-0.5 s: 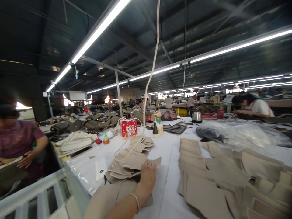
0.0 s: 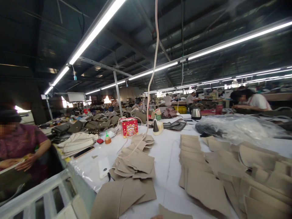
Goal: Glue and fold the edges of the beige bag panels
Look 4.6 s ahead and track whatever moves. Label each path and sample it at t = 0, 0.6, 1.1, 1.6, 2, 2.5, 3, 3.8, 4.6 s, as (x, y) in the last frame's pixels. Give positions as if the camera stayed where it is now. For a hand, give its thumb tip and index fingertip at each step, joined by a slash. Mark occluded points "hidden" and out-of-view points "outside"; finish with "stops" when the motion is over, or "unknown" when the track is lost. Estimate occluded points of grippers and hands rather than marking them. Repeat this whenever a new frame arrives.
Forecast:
beige bag panel: (156, 181) outside outside outside outside outside outside outside outside

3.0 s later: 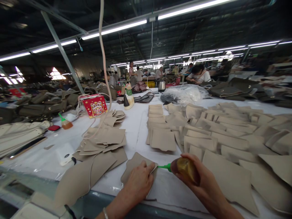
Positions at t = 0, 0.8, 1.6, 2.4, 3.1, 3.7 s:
glue bottle with green nozzle: (183, 169) (184, 183) (184, 184) (183, 169) (183, 167) (194, 191)
right hand: (179, 171)/(182, 157) (180, 181)/(181, 164) (181, 189)/(182, 170) (179, 172)/(182, 158) (179, 169)/(183, 157) (193, 180)/(186, 173)

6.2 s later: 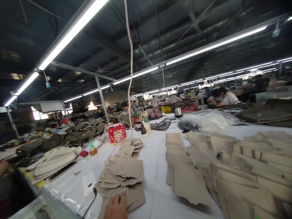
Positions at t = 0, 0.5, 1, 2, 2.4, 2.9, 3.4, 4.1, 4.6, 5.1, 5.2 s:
glue bottle with green nozzle: hidden hidden outside outside outside outside outside (203, 215) (195, 212) (198, 208) (199, 208)
beige bag panel: hidden (171, 211) outside (164, 215) (158, 214) (155, 207) (153, 206) (150, 204) stops

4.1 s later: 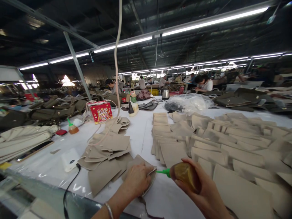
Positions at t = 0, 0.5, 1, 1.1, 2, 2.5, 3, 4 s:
glue bottle with green nozzle: (184, 175) (177, 173) (179, 170) (180, 170) (180, 179) (179, 179) (177, 192) (181, 178)
right hand: (178, 178)/(182, 161) (172, 175)/(175, 161) (175, 171)/(179, 160) (175, 171)/(179, 159) (176, 177)/(179, 164) (174, 184)/(178, 170) (174, 189)/(176, 173) (176, 179)/(180, 165)

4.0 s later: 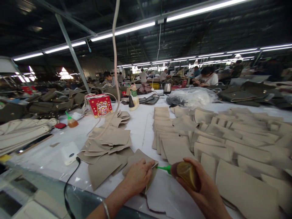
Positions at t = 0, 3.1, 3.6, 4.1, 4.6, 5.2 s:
glue bottle with green nozzle: (184, 174) hidden hidden (231, 167) (234, 176) (231, 179)
beige bag panel: (140, 167) (147, 112) stops
beige bag panel: (104, 169) (104, 169) (104, 166) (100, 157) (146, 183) (142, 181)
left hand: (149, 168)/(156, 163) (173, 167)/(172, 162) (109, 174)/(105, 159) (83, 160)/(98, 152) (150, 178)/(153, 165) (157, 191)/(153, 176)

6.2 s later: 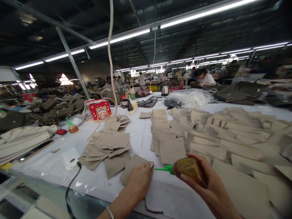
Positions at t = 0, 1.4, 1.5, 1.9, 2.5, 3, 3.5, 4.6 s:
glue bottle with green nozzle: (188, 170) (175, 167) (176, 166) (175, 177) (176, 180) (175, 187) (176, 181) (179, 171)
right hand: (184, 172)/(188, 157) (170, 169)/(174, 157) (171, 169)/(175, 157) (170, 177)/(173, 164) (170, 183)/(174, 167) (173, 187)/(174, 169) (173, 183)/(176, 168) (175, 173)/(177, 160)

